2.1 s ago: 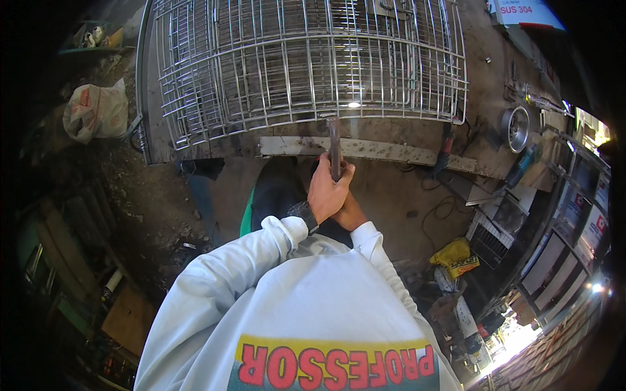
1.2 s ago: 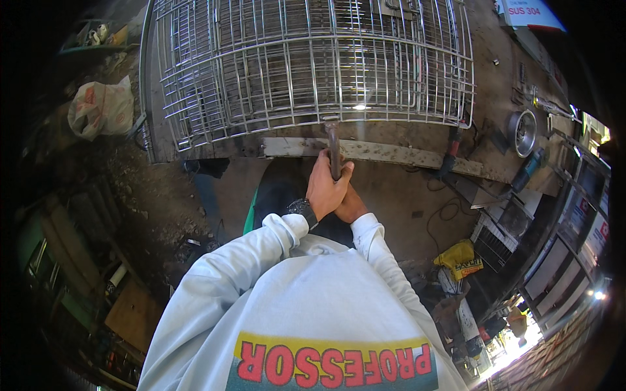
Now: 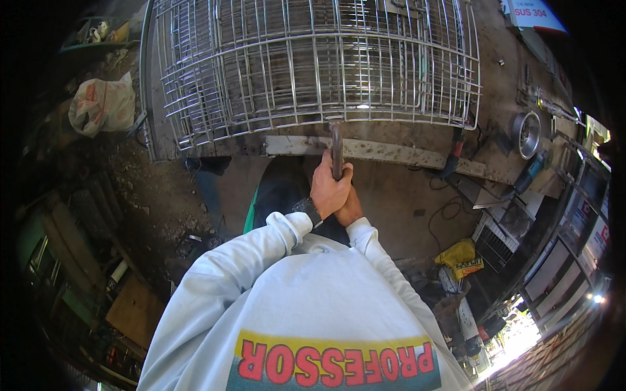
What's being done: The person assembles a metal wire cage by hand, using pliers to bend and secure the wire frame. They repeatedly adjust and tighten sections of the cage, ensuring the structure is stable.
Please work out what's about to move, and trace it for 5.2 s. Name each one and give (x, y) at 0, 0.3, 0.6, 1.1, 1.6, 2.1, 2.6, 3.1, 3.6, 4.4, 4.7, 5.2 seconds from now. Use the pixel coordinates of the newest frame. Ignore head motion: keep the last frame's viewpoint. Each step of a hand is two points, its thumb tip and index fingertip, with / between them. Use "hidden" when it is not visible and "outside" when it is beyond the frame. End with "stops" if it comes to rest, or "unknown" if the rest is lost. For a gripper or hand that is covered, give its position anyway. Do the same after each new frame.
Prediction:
rusty locking pliers: (337, 159) (337, 161) (336, 160) (325, 157) (312, 152) (311, 155) (339, 144) (436, 184) (434, 200) (367, 180) (359, 181) (348, 168)
folded steel wire cage: (321, 49) (321, 49) (321, 49) (321, 49) (321, 49) (321, 49) (321, 49) (328, 22) (334, 12) (321, 31) stops
left hand: (350, 165)/(340, 158) (351, 171)/(343, 168) (351, 172)/(343, 167) (352, 170)/(341, 172) (338, 154)/(333, 170) (333, 185)/(326, 159) (353, 185)/(349, 162) (329, 120)/(325, 101) (327, 109)/(320, 103) (389, 189)/(376, 172) (373, 200)/(358, 172) (362, 179)/(350, 148)
right hand: (320, 190)/(332, 161) (318, 206)/(330, 180) (319, 215)/(329, 188) (313, 216)/(325, 182) (308, 207)/(318, 187) (325, 211)/(313, 189) (343, 171)/(342, 157) (429, 198)/(432, 188) (420, 211)/(420, 211) (375, 222)/(357, 188) (337, 221)/(347, 183) (332, 202)/(337, 173)

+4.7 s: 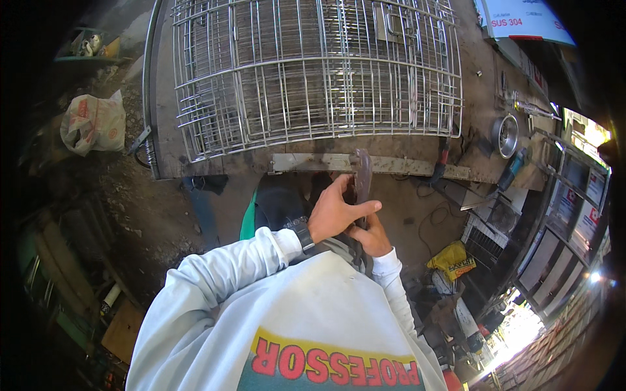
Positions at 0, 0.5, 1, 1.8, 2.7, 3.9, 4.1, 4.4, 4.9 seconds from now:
rusty locking pliers: (362, 191) (352, 179) (352, 176) (338, 181) (325, 180) (361, 167) (360, 168) (352, 164) (332, 154)
left hand: (377, 205)/(360, 183) (367, 188)/(352, 161) (367, 196)/(355, 176) (354, 180)/(347, 179) (334, 168)/(333, 169) (372, 181)/(358, 171) (372, 180)/(360, 171) (366, 175)/(357, 166) (351, 156)/(344, 161)
right hand: (344, 228)/(349, 193) (339, 211)/(341, 185) (339, 206)/(342, 180) (340, 240)/(344, 237) (321, 222)/(331, 224) (344, 218)/(352, 188) (346, 217)/(354, 188) (339, 214)/(349, 181) (329, 195)/(332, 177)

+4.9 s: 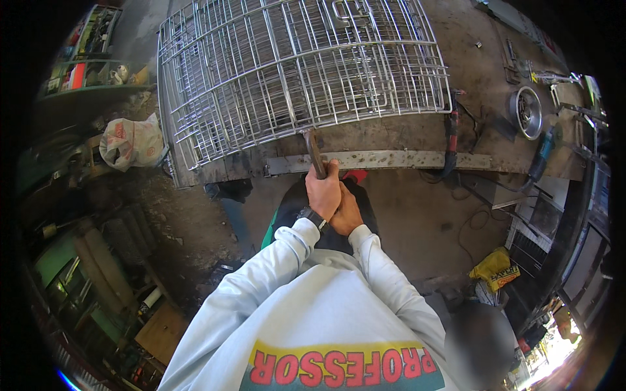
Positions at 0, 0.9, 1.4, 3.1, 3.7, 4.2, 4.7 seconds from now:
rusty locking pliers: (317, 161) (422, 230) (447, 249) (301, 244) (208, 249) (206, 244) (217, 242)
folded steel wire cage: (298, 61) (296, 55) (298, 52) (296, 55) (285, 60) (282, 65) (297, 59)
left hand: (335, 160)/(332, 167) (306, 131)/(308, 124) (305, 133)/(302, 122) (202, 161)/(198, 152) (217, 167)/(213, 157) (215, 166)/(212, 159) (212, 162)/(211, 156)
right hand: (316, 202)/(324, 184) (391, 243)/(393, 220) (415, 245)/(414, 228) (372, 232)/(371, 211) (300, 251)/(309, 228) (302, 246)/(308, 223) (317, 227)/(316, 208)

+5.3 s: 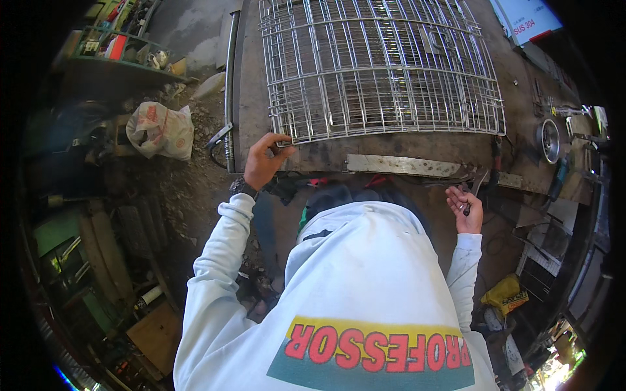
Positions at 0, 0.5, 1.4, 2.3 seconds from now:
rusty locking pliers: (473, 188) (448, 164) (440, 166) (440, 166)
right hand: (463, 196)/(459, 192) (438, 174)/(433, 171) (423, 189)/(423, 195) (321, 160)/(308, 138)

